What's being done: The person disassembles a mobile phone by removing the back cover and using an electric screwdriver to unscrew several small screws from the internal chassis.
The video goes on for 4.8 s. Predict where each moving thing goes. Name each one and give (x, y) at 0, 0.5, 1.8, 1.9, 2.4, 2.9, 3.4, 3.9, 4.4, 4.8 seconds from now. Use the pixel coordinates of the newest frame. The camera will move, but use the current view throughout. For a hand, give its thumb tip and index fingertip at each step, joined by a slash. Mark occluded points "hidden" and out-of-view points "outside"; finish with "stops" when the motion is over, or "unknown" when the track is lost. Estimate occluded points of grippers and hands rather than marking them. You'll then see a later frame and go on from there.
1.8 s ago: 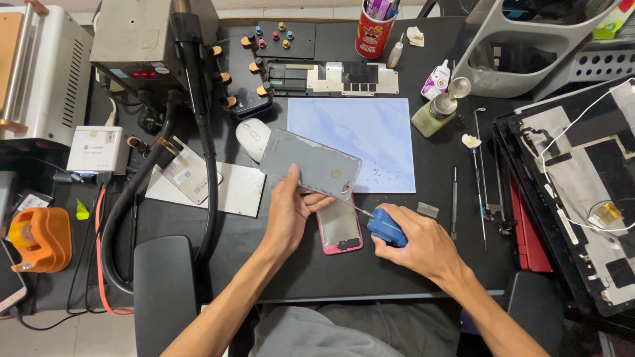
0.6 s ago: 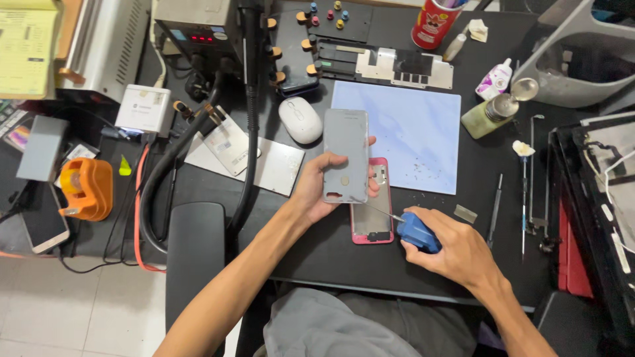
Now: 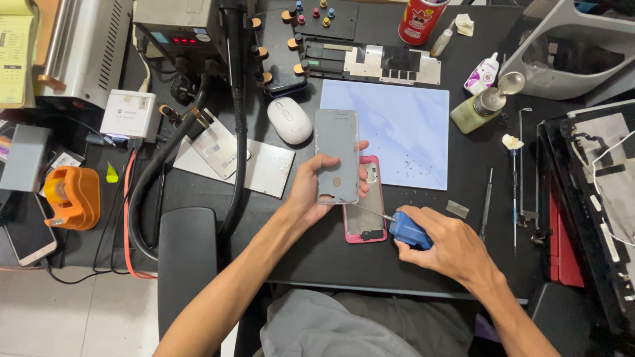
grey phone back cover: (336, 157) (333, 156) (386, 252) (393, 259) (417, 273) (430, 271) (431, 272) (427, 270) (436, 266) (444, 229)
blue electric screwdriver: (410, 231) (427, 219) (448, 249) (453, 251) (464, 252) (474, 254) (474, 256) (474, 256) (485, 253) (504, 229)
left hand: (334, 159)/(366, 145) (334, 163)/(361, 143) (382, 218)/(377, 215) (383, 223)/(377, 218) (385, 230)/(375, 223) (393, 244)/(383, 240) (390, 253)/(381, 247) (388, 253)/(377, 247) (378, 246)/(365, 245) (394, 207)/(390, 206)
right hand: (402, 245)/(403, 210) (411, 230)/(420, 196) (437, 264)/(414, 243) (441, 265)/(419, 245) (451, 266)/(436, 251) (467, 270)/(445, 250) (471, 275)/(446, 248) (471, 275)/(444, 248) (481, 272)/(456, 246) (501, 243)/(477, 220)

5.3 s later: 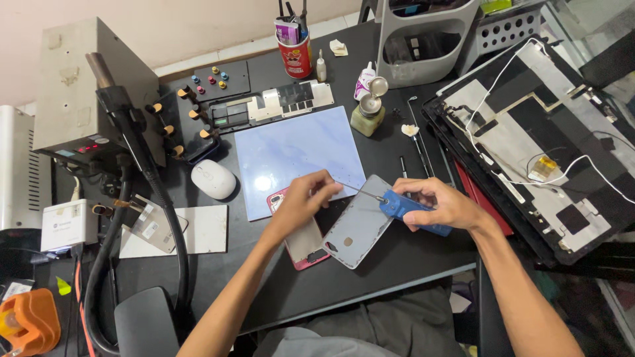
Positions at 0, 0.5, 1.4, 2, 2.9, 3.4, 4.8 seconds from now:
grey phone back cover: (361, 222) (357, 215) (355, 204) (356, 209) (356, 234) (356, 227) (293, 185)
blue electric screwdriver: (410, 211) (404, 209) (398, 206) (406, 208) (403, 224) (402, 217) (366, 226)
left hand: (341, 188)/(333, 194) (329, 182)/(323, 177) (322, 190)/(314, 182) (313, 192)/(320, 192) (326, 215)/(319, 208) (320, 197)/(315, 201) (269, 194)/(286, 187)
right hand: (403, 224)/(387, 207) (396, 222)/(385, 203) (387, 225)/(383, 198) (402, 226)/(391, 204) (399, 241)/(384, 221) (399, 235)/(385, 213) (358, 245)/(352, 213)

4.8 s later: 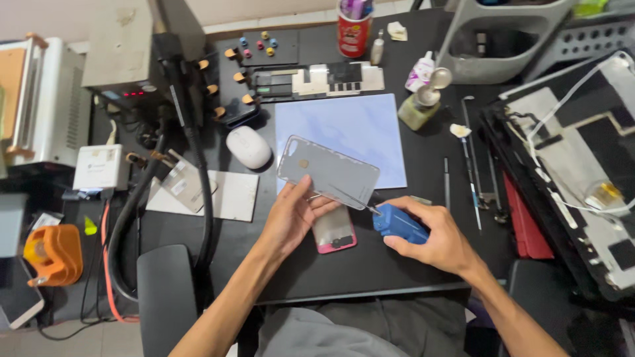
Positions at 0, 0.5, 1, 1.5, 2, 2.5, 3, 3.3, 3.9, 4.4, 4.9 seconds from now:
grey phone back cover: (328, 172) (305, 170) (313, 173) (311, 173) (309, 173) (298, 168) (300, 171) (299, 172) (320, 183) (319, 182) (327, 186)
blue electric screwdriver: (400, 224) (393, 224) (391, 225) (394, 227) (393, 228) (396, 224) (395, 226) (394, 224) (378, 230) (379, 229) (374, 232)
left hand: (304, 178)/(320, 173) (283, 177)/(293, 186) (291, 180)/(307, 180) (288, 182)/(304, 182) (287, 181)/(303, 176) (276, 178)/(293, 172) (278, 179)/(295, 170) (278, 180)/(294, 170) (278, 180)/(318, 177) (278, 180)/(314, 174) (280, 181)/(321, 174)
right hand: (390, 242)/(386, 209) (384, 238)/(389, 203) (383, 242)/(385, 206) (385, 242)/(387, 205) (385, 243)/(388, 210) (387, 239)/(391, 204) (388, 242)/(391, 208) (385, 240)/(389, 204) (369, 244)/(374, 210) (371, 245)/(377, 210) (367, 246)/(373, 213)

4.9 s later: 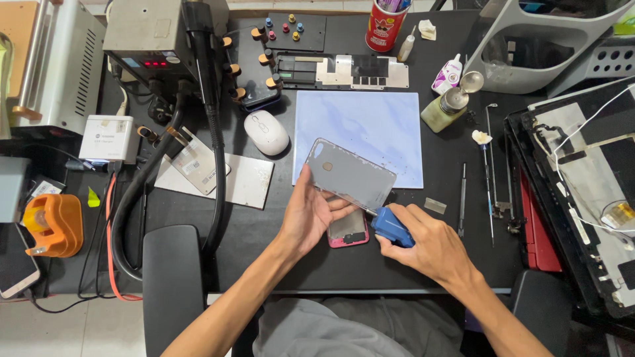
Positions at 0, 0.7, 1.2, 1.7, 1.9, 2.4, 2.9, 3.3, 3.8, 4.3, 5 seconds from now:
grey phone back cover: (348, 176) (340, 171) (328, 181) (326, 181) (327, 182) (326, 182) (325, 181) (324, 181) (310, 172) (306, 170) (302, 169)
blue electric screwdriver: (392, 227) (422, 209) (422, 207) (403, 220) (402, 221) (406, 220) stops
left hand: (303, 165)/(342, 163) (305, 162)/(335, 162) (320, 173)/(328, 160) (333, 182)/(323, 147) stops
right hand: (383, 241)/(392, 208) (405, 216)/(421, 190) (407, 214)/(417, 189) (389, 229)/(399, 203) (388, 231)/(398, 206) (391, 231)/(404, 201) (393, 231)/(404, 203) stops

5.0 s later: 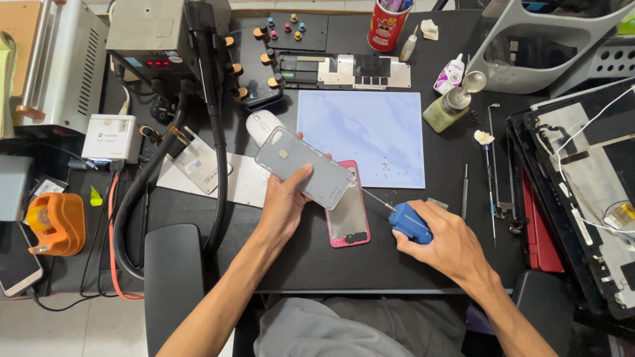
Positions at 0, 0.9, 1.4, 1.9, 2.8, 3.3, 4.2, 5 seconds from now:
blue electric screwdriver: (410, 223) (408, 226) (405, 228) (404, 227) (402, 229) (403, 229) (391, 236) (385, 237)
right hand: (397, 234)/(407, 206) (395, 237)/(404, 209) (394, 239)/(402, 212) (393, 240)/(402, 211) (392, 242)/(399, 214) (393, 241)/(400, 210) (382, 249)/(388, 218) (374, 250)/(380, 221)

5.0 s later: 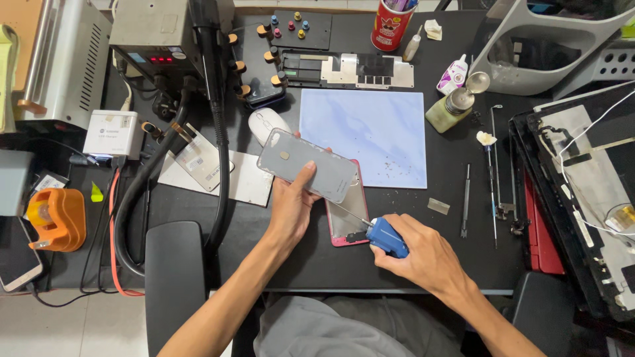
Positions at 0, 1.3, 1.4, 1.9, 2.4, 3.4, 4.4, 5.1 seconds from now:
grey phone back cover: (307, 166) (367, 190) (373, 174) (363, 181) (327, 162) (324, 162) (332, 169) (344, 175)
blue electric screwdriver: (387, 237) (427, 224) (425, 226) (414, 234) (415, 224) (410, 230) (403, 232) (398, 233)
left hand: (312, 164)/(299, 134) (336, 184)/(342, 175) (321, 167)/(332, 155) (336, 203)/(357, 158) (309, 159)/(326, 148) (310, 157)/(323, 152) (318, 165)/(335, 167) (317, 166)/(346, 172)
right hand: (376, 250)/(382, 221) (421, 217)/(406, 198) (420, 215)/(406, 196) (420, 215)/(392, 205) (402, 237)/(408, 205) (399, 244)/(406, 210) (393, 247)/(400, 214) (389, 247)/(396, 216)

